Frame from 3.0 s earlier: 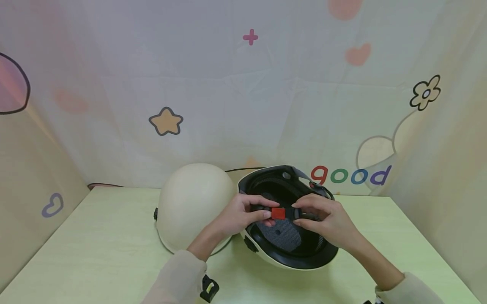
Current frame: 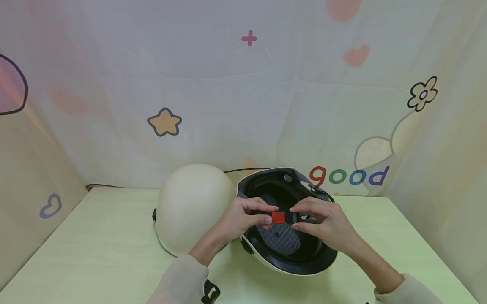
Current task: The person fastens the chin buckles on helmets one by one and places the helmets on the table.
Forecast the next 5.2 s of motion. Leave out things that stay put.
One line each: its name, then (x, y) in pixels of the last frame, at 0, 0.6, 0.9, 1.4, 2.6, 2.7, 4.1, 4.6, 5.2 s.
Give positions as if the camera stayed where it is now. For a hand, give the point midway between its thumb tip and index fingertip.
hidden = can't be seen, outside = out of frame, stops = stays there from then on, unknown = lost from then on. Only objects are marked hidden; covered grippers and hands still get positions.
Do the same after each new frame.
left hand: (274, 210) (274, 212) (276, 212) (277, 210) (275, 207) (274, 208) (238, 215) (242, 214) (247, 213)
right hand: (291, 215) (292, 216) (290, 217) (288, 215) (290, 215) (291, 216) (267, 247) (271, 238) (286, 217)

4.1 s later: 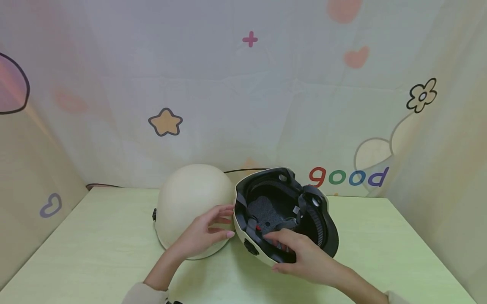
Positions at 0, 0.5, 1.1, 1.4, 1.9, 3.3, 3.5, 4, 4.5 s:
cream helmet with chin strap: (285, 219) (287, 216) (291, 213) (289, 211) (290, 212) (293, 210) (290, 208) (293, 204) (297, 203)
left hand: (238, 215) (242, 214) (247, 213) (249, 211) (247, 209) (251, 212) (249, 210) (250, 209) (256, 209)
right hand: (267, 246) (270, 238) (286, 217) (296, 205) (304, 192) (314, 195) (313, 193) (322, 188) (328, 188)

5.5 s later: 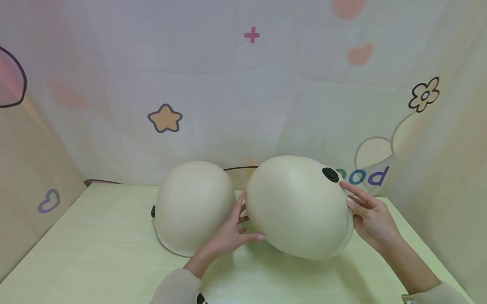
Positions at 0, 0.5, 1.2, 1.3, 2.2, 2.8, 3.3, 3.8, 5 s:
cream helmet with chin strap: (299, 208) (303, 211) (307, 214) (309, 215) (310, 222) (307, 221) stops
left hand: (255, 206) (261, 207) (264, 211) (266, 211) (274, 219) (277, 213) unknown
right hand: (338, 187) (340, 190) (347, 199) (349, 202) (345, 222) (341, 228) (338, 226) (340, 222) (308, 202)

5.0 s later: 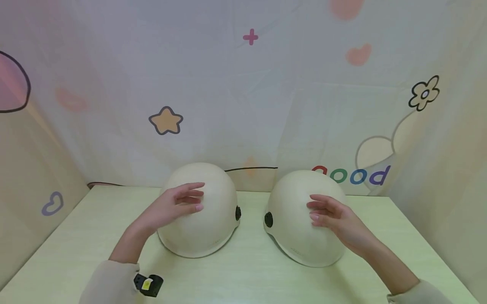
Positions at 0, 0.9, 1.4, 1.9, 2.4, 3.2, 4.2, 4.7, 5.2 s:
left hand: (210, 192) (171, 200) (172, 203) (172, 204) unknown
right hand: (309, 202) (282, 203) (254, 215) (244, 216) (242, 215) (241, 213) (239, 211) (242, 206) (244, 198)

